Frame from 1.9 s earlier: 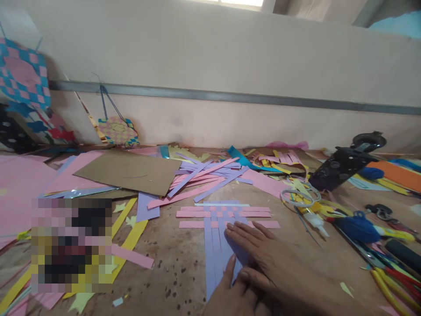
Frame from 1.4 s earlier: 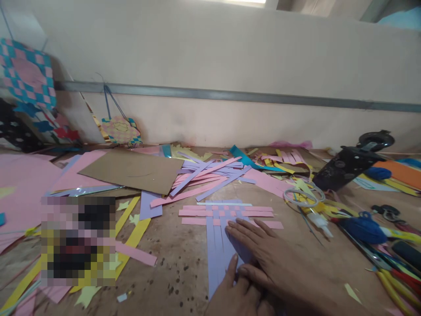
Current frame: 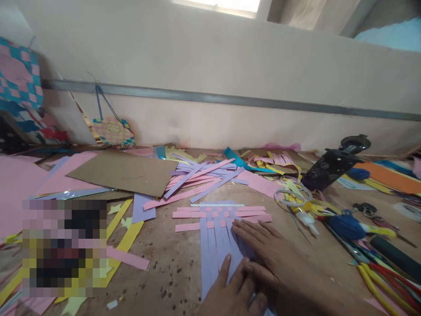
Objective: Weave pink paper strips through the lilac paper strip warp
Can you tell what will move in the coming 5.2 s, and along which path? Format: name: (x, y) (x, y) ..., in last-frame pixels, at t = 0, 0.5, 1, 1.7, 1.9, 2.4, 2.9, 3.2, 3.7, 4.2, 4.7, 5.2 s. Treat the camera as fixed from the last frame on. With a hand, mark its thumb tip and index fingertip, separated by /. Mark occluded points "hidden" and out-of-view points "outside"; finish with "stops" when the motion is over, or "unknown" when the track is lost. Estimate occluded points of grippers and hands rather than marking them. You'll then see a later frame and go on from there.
left hand: (265, 306)/(266, 286) (264, 305)/(265, 287) (264, 307)/(268, 286) (266, 308)/(268, 287) (266, 308)/(269, 286) (270, 315)/(272, 292) (222, 223)/(228, 212) (220, 221)/(225, 209) (221, 222)/(225, 211) (220, 222)/(227, 216) (253, 278)/(241, 242) (262, 299)/(247, 249)
right hand: (244, 264)/(231, 229) (238, 259)/(228, 229) (229, 265)/(219, 231) (238, 259)/(225, 227) (240, 259)/(228, 229) (239, 257)/(228, 227) (251, 238)/(233, 226) (241, 237)/(227, 233) (246, 238)/(228, 235) (250, 237)/(234, 228) (248, 240)/(235, 227) (237, 245)/(223, 227)

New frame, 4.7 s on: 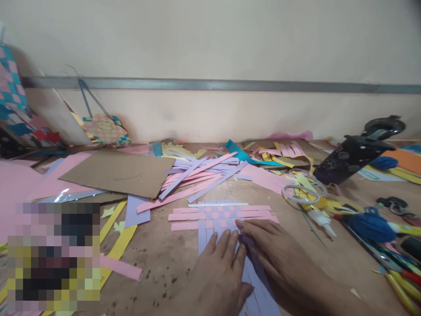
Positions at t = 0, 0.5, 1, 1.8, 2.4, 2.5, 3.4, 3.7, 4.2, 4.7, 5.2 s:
pink paper strip (woven row): (224, 224) (223, 225) (215, 225) (222, 224) stops
left hand: (257, 288)/(243, 246) (268, 313)/(251, 254) (250, 291)/(247, 267) (250, 278)/(251, 256) (251, 283)/(256, 255) (251, 283)/(257, 256) (248, 271)/(253, 251) (246, 272)/(253, 253) (247, 272)/(253, 252) (254, 281)/(258, 257) (251, 277)/(258, 258)
right hand: (252, 245)/(236, 230) (238, 251)/(222, 231) (219, 251)/(200, 228) (236, 252)/(221, 227) (236, 251)/(219, 227) (235, 249)/(220, 226) (245, 243)/(233, 226) (249, 245)/(237, 226) (249, 240)/(238, 222) (254, 224)/(242, 217) (259, 236)/(249, 230)

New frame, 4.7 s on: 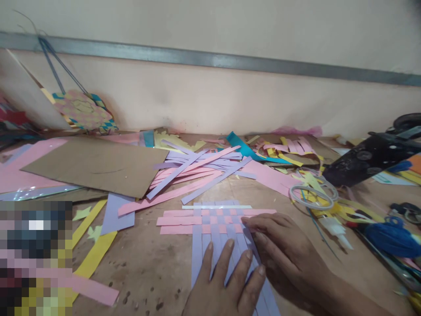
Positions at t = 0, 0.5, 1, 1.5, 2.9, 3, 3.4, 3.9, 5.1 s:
right hand: (260, 235)/(246, 225) (266, 250)/(254, 242) (260, 249)/(246, 229) (256, 247)/(244, 226) (230, 252)/(215, 233) (231, 251)/(215, 231) (229, 252)/(215, 235) (229, 253)/(214, 233) (240, 262)/(225, 242)

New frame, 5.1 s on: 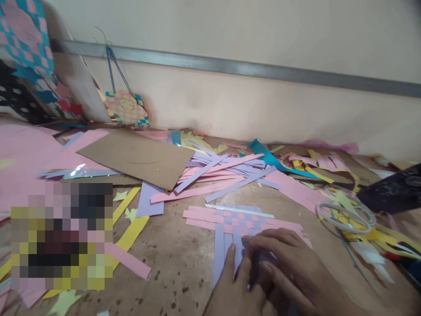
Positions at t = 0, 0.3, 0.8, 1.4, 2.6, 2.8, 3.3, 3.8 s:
left hand: (281, 307)/(289, 285) (279, 307)/(289, 283) (276, 305)/(283, 286) (271, 303)/(281, 286) (270, 292)/(277, 265) (270, 289)/(251, 229) (249, 234)/(233, 206) (211, 242)/(211, 220)
right hand: (265, 264)/(250, 242) (264, 262)/(248, 241) (284, 270)/(268, 251) (295, 263)/(279, 249) (277, 257)/(266, 229) (276, 255)/(262, 229) (273, 256)/(259, 231) (269, 262)/(254, 235)

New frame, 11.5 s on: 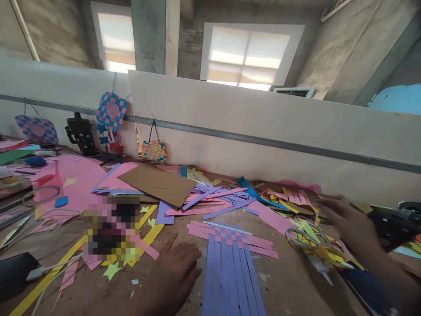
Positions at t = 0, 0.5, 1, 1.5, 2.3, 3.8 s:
long pink paper strip: (220, 194) (220, 194) (231, 208) outside outside outside
left hand: (193, 264)/(204, 260) (192, 267)/(202, 259) (196, 264)/(204, 259) outside outside outside
right hand: (302, 198)/(300, 201) (212, 196)/(212, 190) (245, 209)/(244, 210) outside outside outside

